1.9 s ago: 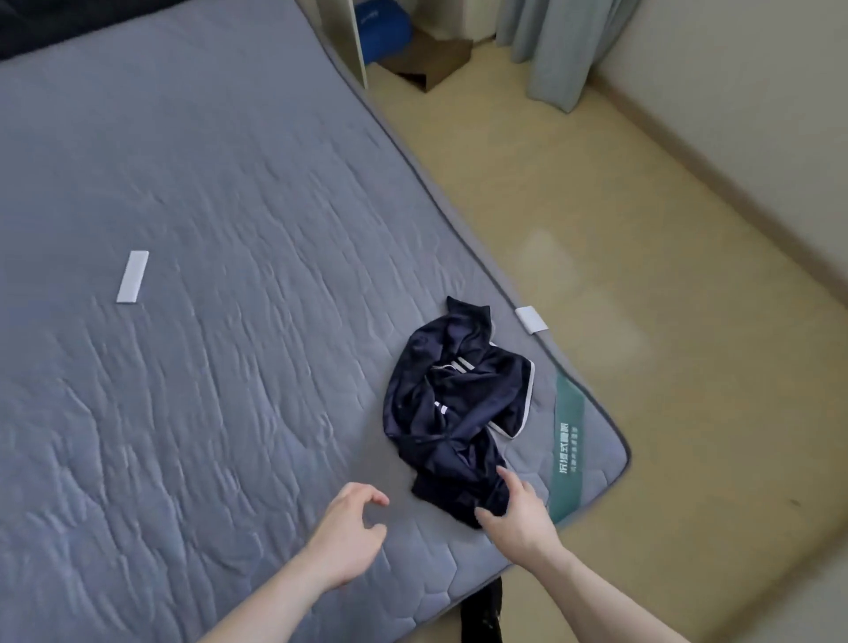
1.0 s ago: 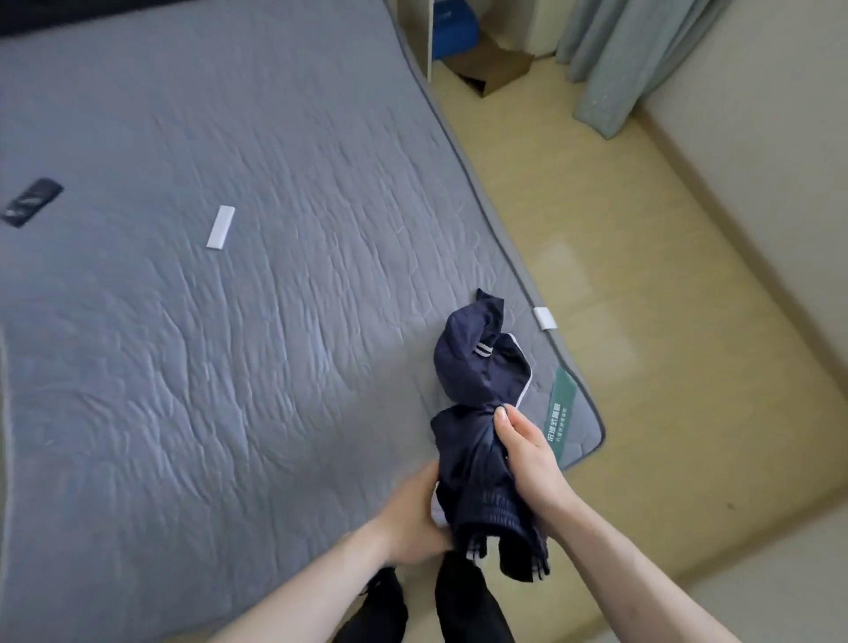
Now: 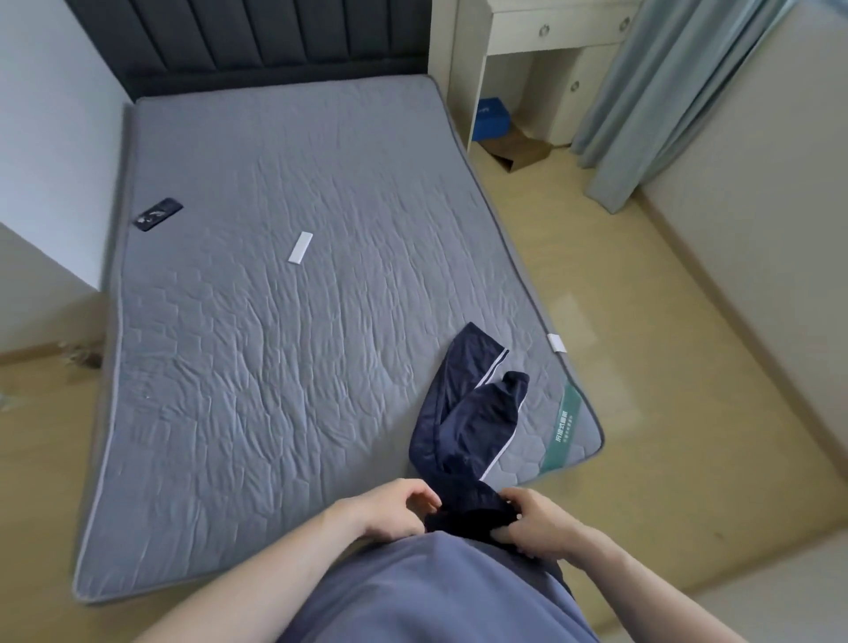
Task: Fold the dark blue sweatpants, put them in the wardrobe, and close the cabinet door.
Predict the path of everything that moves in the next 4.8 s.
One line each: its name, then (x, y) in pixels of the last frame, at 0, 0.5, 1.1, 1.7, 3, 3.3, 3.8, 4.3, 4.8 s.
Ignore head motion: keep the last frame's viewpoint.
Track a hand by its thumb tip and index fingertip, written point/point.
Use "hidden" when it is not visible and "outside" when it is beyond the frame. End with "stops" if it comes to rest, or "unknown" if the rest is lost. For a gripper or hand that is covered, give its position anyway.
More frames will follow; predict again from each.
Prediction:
dark blue sweatpants with white stripes: (466, 451) (478, 419) (446, 394) (424, 87) (393, 394) (394, 409) (398, 400) (408, 384) (401, 379)
left hand: (418, 535)/(440, 510) (419, 420)/(432, 409) (374, 337)/(356, 348) outside (365, 484)/(378, 484) (379, 510)/(389, 502) (409, 487)/(416, 480) (468, 467)/(480, 468) (374, 389)/(363, 386)
right hand: (498, 538)/(486, 518) (491, 457)/(493, 409) (538, 367)/(531, 377) outside (471, 447)/(450, 443) (479, 482)/(457, 478) (482, 480)/(466, 474) (504, 447)/(486, 442) (436, 419)/(437, 408)

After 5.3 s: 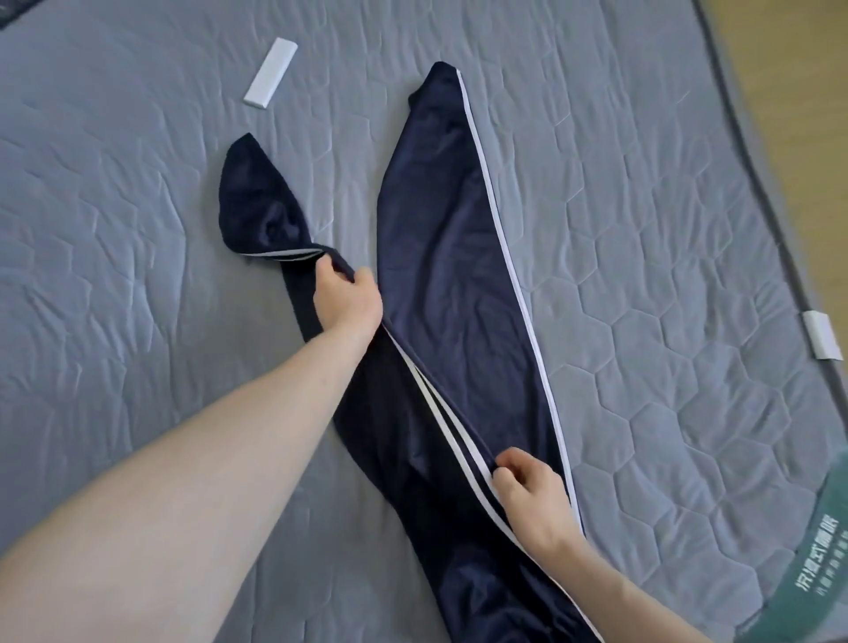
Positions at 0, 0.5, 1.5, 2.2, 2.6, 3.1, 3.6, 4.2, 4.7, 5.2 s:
dark blue sweatpants with white stripes: (431, 371) (478, 354) (437, 291) (463, 328) (470, 361) (474, 375) (479, 421) (466, 333) (459, 310) (461, 309)
left hand: (357, 273)/(343, 263) (456, 287)/(441, 265) (384, 319)/(279, 283) (384, 319)/(292, 286) (397, 451)/(370, 441) (494, 642)/(477, 621) outside (419, 402)/(424, 394) (409, 304)/(405, 294) (421, 438)/(373, 422)
right hand: (504, 479)/(505, 489) (559, 465)/(561, 445) (418, 101)/(420, 125) (522, 290)/(532, 300) (517, 436)/(542, 428) (574, 614)/(579, 626) outside (546, 402)/(536, 409) (543, 315)/(540, 314) (515, 412)/(546, 402)

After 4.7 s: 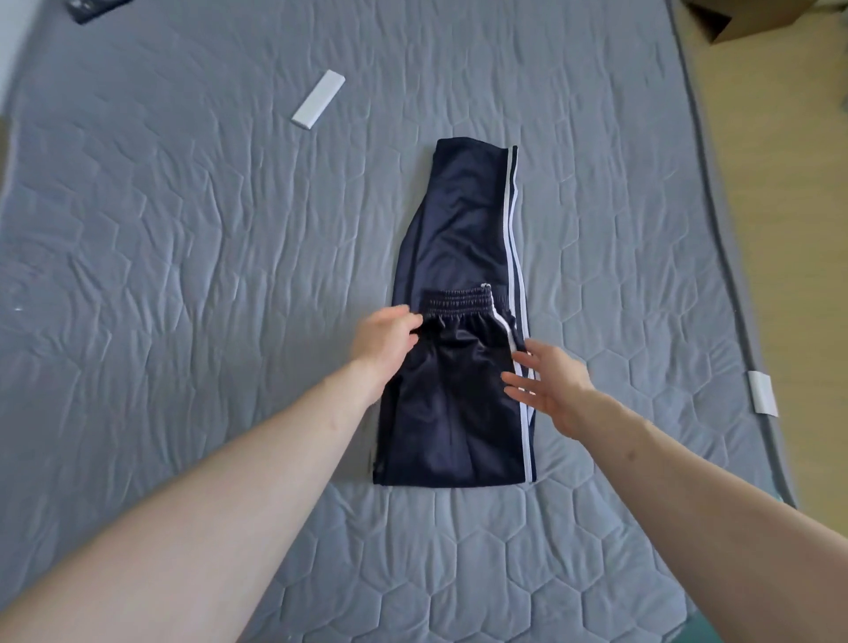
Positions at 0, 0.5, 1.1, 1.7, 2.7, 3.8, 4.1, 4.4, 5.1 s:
dark blue sweatpants with white stripes: (458, 331) (459, 330) (456, 350) (464, 577) (468, 418) (467, 456) (460, 459) (459, 488) outside
left hand: (418, 322)/(415, 312) (411, 437)/(369, 419) (396, 439)/(395, 442) outside (428, 354)/(400, 359) (426, 425)/(398, 411) (423, 439)/(402, 402) (416, 467)/(412, 450) outside
right hand: (527, 346)/(525, 344) (494, 425)/(522, 420) (505, 466)/(503, 456) outside (562, 328)/(548, 357) (541, 446)/(574, 437) (502, 460)/(552, 434) (513, 484)/(530, 460) outside

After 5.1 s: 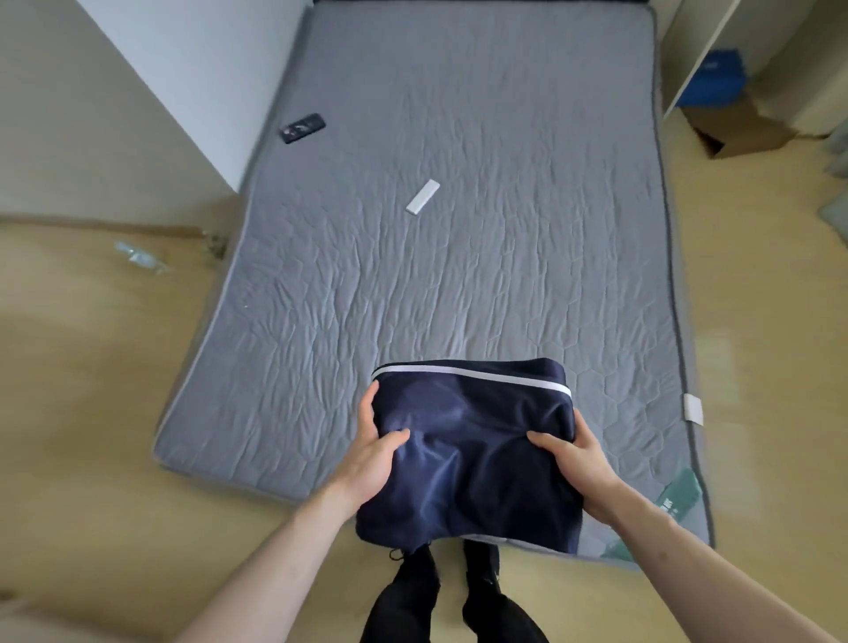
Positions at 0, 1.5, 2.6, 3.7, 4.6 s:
dark blue sweatpants with white stripes: (470, 453) outside outside outside outside
left hand: (405, 431)/(384, 381) outside outside outside outside
right hand: (527, 436)/(537, 405) outside outside outside outside

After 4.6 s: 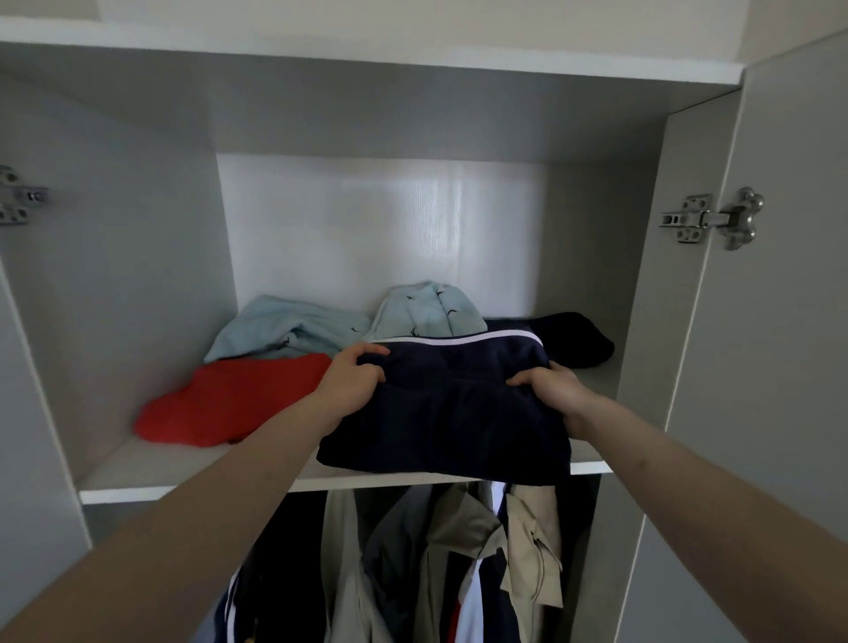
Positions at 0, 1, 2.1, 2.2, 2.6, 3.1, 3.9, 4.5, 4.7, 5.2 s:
dark blue sweatpants with white stripes: (448, 404) (439, 403) (441, 423) (441, 423) (441, 423) (441, 423) (441, 423) hidden hidden hidden
white wardrobe door with black knob: (29, 517) (29, 517) outside outside (26, 548) (175, 454) (228, 424) (234, 418) stops
white wardrobe door with black knob: (762, 411) (762, 411) (762, 411) (762, 411) (762, 411) outside outside (588, 506) (577, 481) (557, 464)
left hand: (379, 377)/(390, 353) (412, 428)/(393, 399) unknown
right hand: (508, 385)/(516, 367) (465, 405)/(467, 391) outside outside outside unknown

